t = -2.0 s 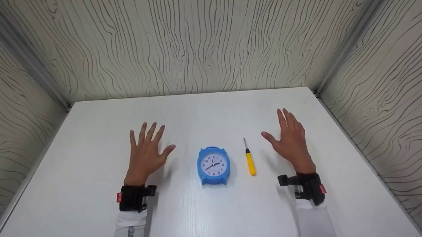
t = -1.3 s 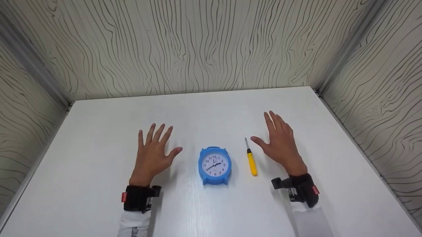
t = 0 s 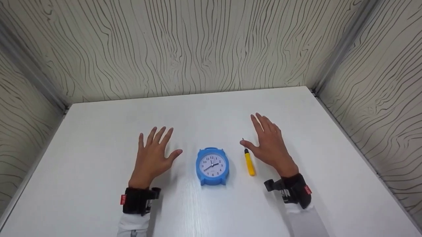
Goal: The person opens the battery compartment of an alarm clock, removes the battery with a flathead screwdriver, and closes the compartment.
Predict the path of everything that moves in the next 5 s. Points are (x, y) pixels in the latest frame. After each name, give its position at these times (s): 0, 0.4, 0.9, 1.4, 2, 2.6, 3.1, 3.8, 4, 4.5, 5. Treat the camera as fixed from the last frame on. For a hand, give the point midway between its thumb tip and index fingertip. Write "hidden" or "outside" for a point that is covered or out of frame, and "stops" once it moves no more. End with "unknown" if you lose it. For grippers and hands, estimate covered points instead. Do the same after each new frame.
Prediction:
left hand: (183, 145) (187, 147) (191, 148) (193, 149) (195, 150) (198, 151) (203, 154) unknown

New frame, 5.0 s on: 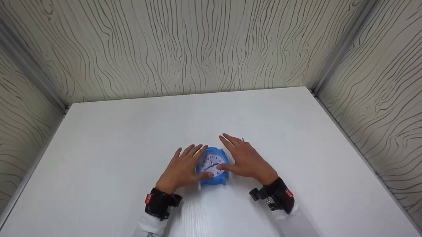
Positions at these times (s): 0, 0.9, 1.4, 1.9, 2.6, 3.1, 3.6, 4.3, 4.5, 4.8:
blue alarm clock: (212, 166) (212, 166) (212, 166) (213, 165) (213, 165) (214, 163) (215, 160) stops
right hand: (223, 157) (221, 164) (220, 167) (220, 171) (220, 170) (221, 168) (218, 167) (221, 170) stops

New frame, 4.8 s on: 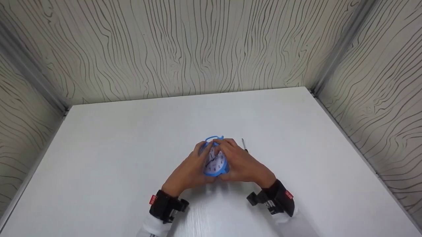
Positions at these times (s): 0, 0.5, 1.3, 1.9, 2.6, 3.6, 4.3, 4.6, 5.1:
blue alarm clock: (215, 159) (213, 154) (213, 150) (215, 150) (219, 151) stops
left hand: (221, 166) (218, 160) (216, 157) (219, 157) (222, 159) stops
right hand: (223, 171) (222, 166) (228, 157) stops

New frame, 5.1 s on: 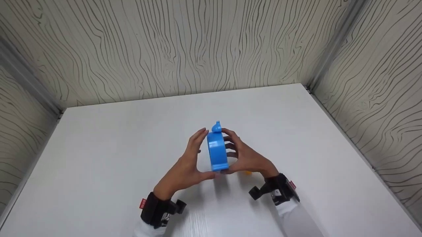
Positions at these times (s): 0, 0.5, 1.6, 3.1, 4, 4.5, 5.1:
blue alarm clock: (217, 150) (214, 151) (213, 150) (213, 143) stops

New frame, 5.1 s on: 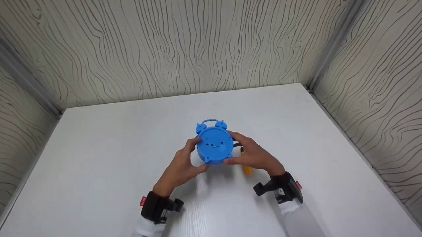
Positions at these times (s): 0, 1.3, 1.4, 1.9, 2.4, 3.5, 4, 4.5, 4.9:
blue alarm clock: (214, 145) (214, 154) stops
small blue battery cover: (216, 149) (214, 158) stops
left hand: (212, 158) (211, 167) stops
right hand: (228, 151) (226, 162) (226, 163) (225, 165) (226, 166) (220, 162) stops

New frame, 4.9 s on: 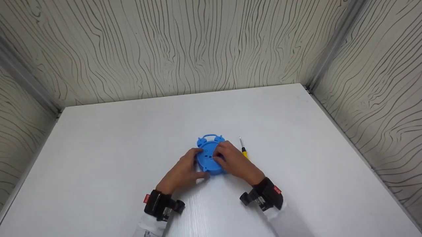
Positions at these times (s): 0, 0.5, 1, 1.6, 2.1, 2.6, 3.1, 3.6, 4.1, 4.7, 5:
small blue battery cover: (212, 161) (212, 161) (212, 161) (213, 160) (212, 160) (211, 155) (223, 150) (242, 148) (263, 147) (272, 149) (273, 148)
right hand: (219, 164) (219, 164) (220, 164) (218, 164) (218, 163) (220, 160) (230, 154) (247, 151) (268, 150) (279, 151) (278, 151)

